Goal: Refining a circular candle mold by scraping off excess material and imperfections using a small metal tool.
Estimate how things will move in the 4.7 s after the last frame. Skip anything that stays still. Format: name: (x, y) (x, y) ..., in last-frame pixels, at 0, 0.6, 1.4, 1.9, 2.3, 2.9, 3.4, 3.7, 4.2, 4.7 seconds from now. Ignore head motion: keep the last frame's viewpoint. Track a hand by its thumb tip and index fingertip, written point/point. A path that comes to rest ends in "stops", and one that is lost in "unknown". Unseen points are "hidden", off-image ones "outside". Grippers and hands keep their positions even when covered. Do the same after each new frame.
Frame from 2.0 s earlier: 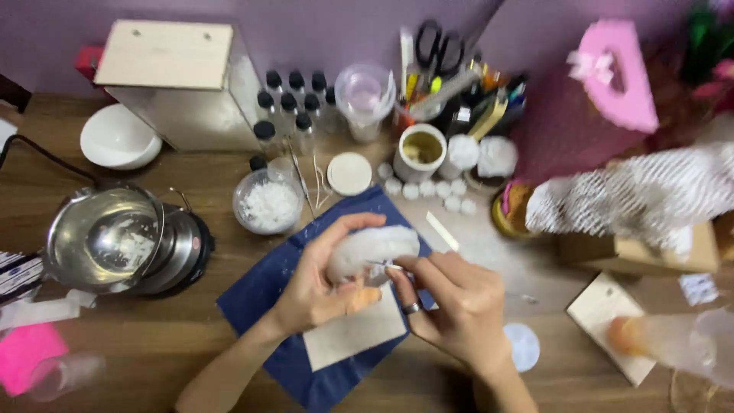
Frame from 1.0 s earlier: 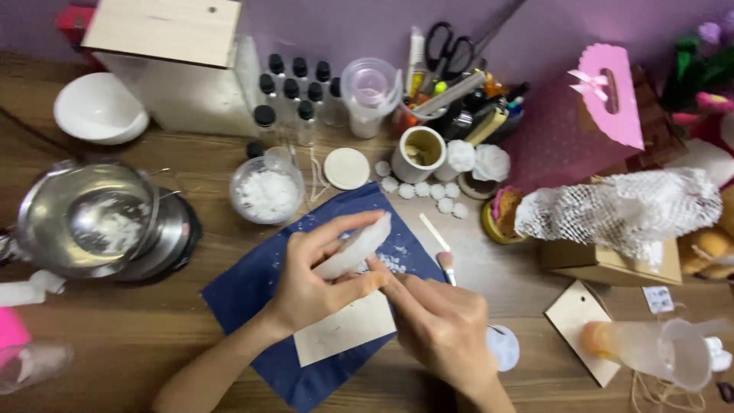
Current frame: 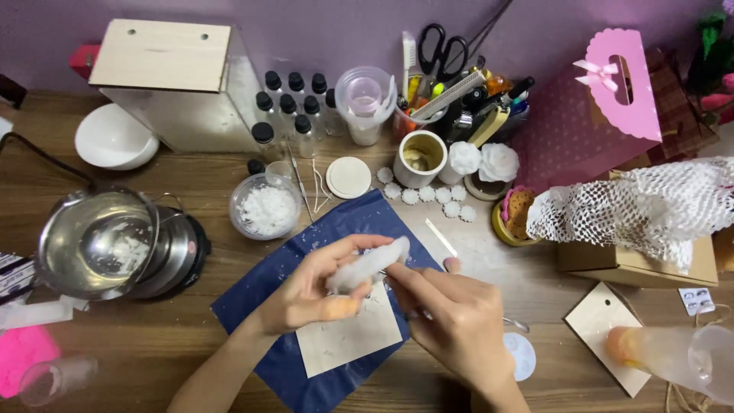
translucent white wax ring: (368, 264) (360, 256) (318, 239) (322, 243) (312, 243) (310, 239) (309, 233) (311, 240) (312, 249) (304, 251)
thin metal scraping tool: (388, 273) (383, 280) (368, 297) (371, 294) (372, 293) (364, 279) (369, 283) (366, 291) (366, 299) (361, 299)
left hand: (359, 303)/(392, 243) (384, 294)/(362, 270) (381, 310)/(363, 256) (382, 313)/(359, 225) (380, 313)/(350, 263) (378, 292)/(328, 281) (372, 301)/(353, 246) (373, 310)/(357, 252) (376, 320)/(342, 282) (374, 320)/(319, 301)
right hand: (428, 291)/(391, 266) (408, 295)/(391, 283) (380, 299)/(379, 304) (382, 296)/(381, 302) (382, 293)/(381, 301) (401, 283)/(375, 278) (382, 287)/(375, 282) (379, 291)/(368, 288) (398, 291)/(372, 288) (396, 293)/(364, 290)

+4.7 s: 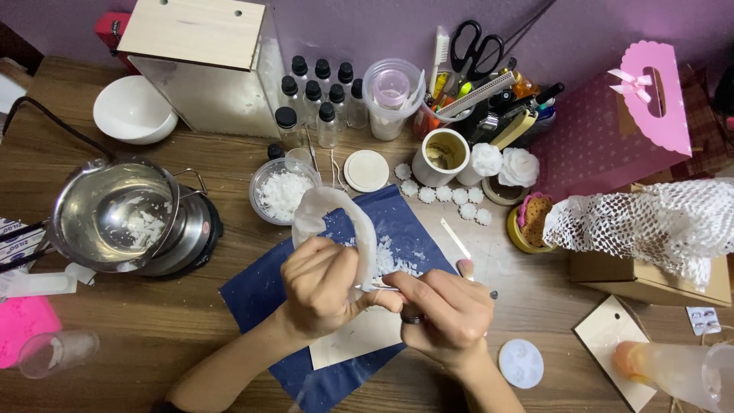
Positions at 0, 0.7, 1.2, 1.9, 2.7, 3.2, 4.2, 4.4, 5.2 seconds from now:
translucent white wax ring: (335, 234) (347, 212) (365, 213) (352, 209) (348, 228) (334, 229) (326, 234) (324, 229) (348, 236)
thin metal scraping tool: (388, 287) (426, 265) (449, 352) (421, 315) (377, 294) (385, 284) (386, 277) (377, 267) (424, 280)
left hand: (405, 307)/(345, 286) (399, 279)/(362, 255) (399, 250)/(369, 255) (402, 282)/(377, 243) (395, 326)/(383, 214) (406, 301)/(374, 224) (400, 285)/(336, 277) (396, 277)/(334, 273) (403, 274)/(360, 265)
right hand: (424, 283)/(391, 278) (436, 275)/(431, 267) (446, 349)/(441, 334) (423, 321)/(430, 319) (402, 304)/(386, 282) (420, 288)/(400, 284) (428, 305)/(394, 276) (422, 301)/(387, 276) (415, 275)/(404, 275)

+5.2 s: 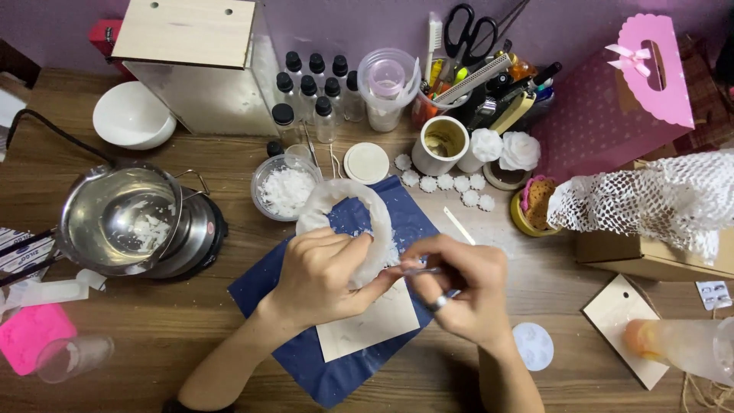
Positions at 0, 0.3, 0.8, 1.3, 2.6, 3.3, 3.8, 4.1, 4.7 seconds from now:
translucent white wax ring: (344, 231) (338, 225) (332, 227) (335, 227) (328, 218) (320, 220) (330, 228) stops
thin metal scraping tool: (422, 271) (407, 267) (397, 277) (400, 276) (391, 269) (382, 274) (389, 282) (388, 279) (394, 267)
left hand: (401, 266)/(358, 259) (394, 312)/(352, 272) (402, 292)/(379, 237) (404, 291)/(383, 239) (399, 287)/(370, 217) (406, 285)/(363, 240) (406, 296)/(346, 272) (407, 294)/(338, 279) (390, 267)/(332, 274)
right hand: (412, 266)/(402, 267) (407, 290)/(400, 270) (414, 278)/(407, 283) (420, 273)/(416, 284) (415, 262)/(403, 278) (418, 275)/(399, 282) (425, 289)/(397, 283) (425, 284)/(399, 279) (422, 276)/(398, 266)

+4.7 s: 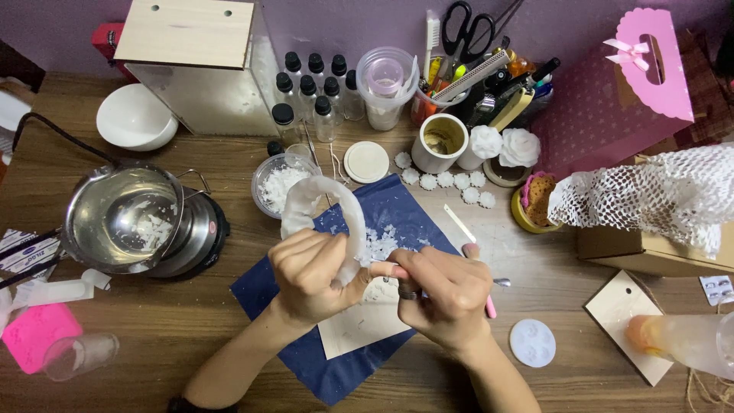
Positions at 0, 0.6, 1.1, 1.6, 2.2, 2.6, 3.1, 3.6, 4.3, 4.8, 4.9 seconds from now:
translucent white wax ring: (325, 228) (335, 220) (342, 219) (373, 252) (370, 259) (368, 275) (370, 253) (405, 214) (396, 261) (382, 261) (387, 259)
thin metal scraping tool: (392, 266) (416, 262) (426, 260) (470, 284) (419, 266) (390, 309) (409, 264) (438, 241) (417, 255) (395, 284) (388, 297)
left hand: (387, 266)/(330, 274) (390, 263)/(379, 243) (384, 264)/(383, 241) (362, 265)/(378, 295) (361, 227)/(338, 268) (357, 279)/(354, 278) (349, 217)/(360, 244) (380, 254)/(410, 215) (342, 213)/(421, 201) (404, 321)/(402, 207) (399, 326)/(391, 214)
right hand: (420, 275)/(396, 265) (417, 262)/(423, 255) (430, 264)/(431, 252) (417, 281)/(433, 248) (384, 256)/(385, 255) (396, 270)/(375, 266) (396, 251)/(393, 244) (393, 244)/(408, 218) (422, 237)/(407, 213) (407, 281)/(405, 284) (400, 292)/(398, 297)

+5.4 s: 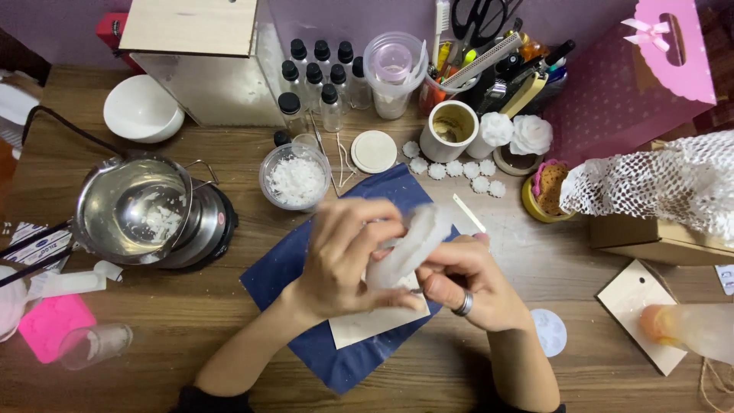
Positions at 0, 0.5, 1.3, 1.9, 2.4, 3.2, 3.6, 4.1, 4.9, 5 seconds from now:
translucent white wax ring: (408, 247) (406, 232) (385, 217) (352, 224) (347, 219) (373, 218) (372, 221) (351, 223) (348, 207) (347, 207)
thin metal scraping tool: (420, 289) (406, 244) (405, 270) (393, 269) (396, 251) (400, 267) (400, 277) (395, 269) (372, 232) (371, 232)
left hand: (419, 304)/(404, 238) (419, 271)/(415, 255) (420, 285)/(409, 238) (405, 281)/(367, 268) (396, 257)/(355, 262) (408, 279)/(384, 235) (411, 289)/(381, 252) (399, 268)/(375, 251) (375, 225)/(346, 259) (374, 222)/(347, 257)
right hand: (421, 279)/(389, 262) (410, 246)/(397, 241) (420, 268)/(419, 277) (417, 261)/(404, 255) (409, 246)/(398, 243) (403, 268)/(390, 274) (404, 273)/(393, 287) (399, 267)/(388, 278) (373, 231)/(367, 239) (373, 228)/(368, 237)

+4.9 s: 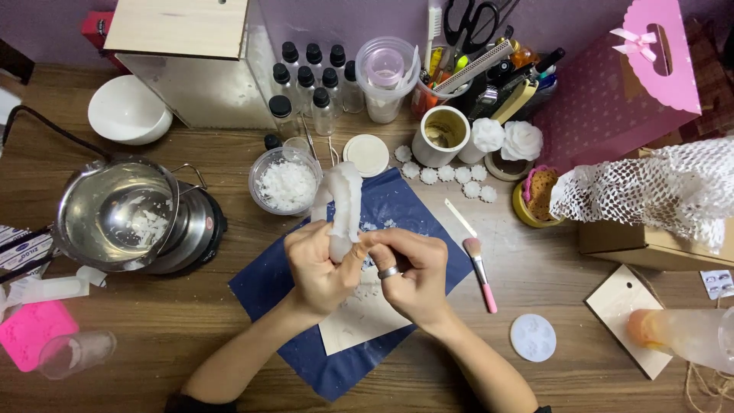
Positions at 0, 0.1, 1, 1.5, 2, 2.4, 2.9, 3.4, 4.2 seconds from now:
translucent white wax ring: (339, 211) (338, 211) (342, 213) (372, 218) (347, 199) (366, 221) (351, 234) (347, 229) (324, 207)
thin metal scraping tool: (364, 237) (362, 237) (385, 240) (410, 222) (402, 249) (393, 277) (383, 284) (391, 261) (389, 237)
left hand: (366, 230)/(337, 264) (365, 227)/(338, 262) (382, 239)/(341, 262) (408, 274)/(393, 259) (382, 249)/(382, 224) (402, 296)/(367, 271) (401, 292)/(337, 295) (384, 259)/(347, 278) (380, 250)/(331, 242)
right hand: (364, 236)/(358, 244) (364, 233)/(359, 243) (404, 252)/(367, 215) (409, 238)/(408, 204) (428, 246)/(407, 203) (402, 276)/(396, 278) (411, 280)/(386, 281) (403, 254)/(383, 254) (401, 240)/(392, 229)

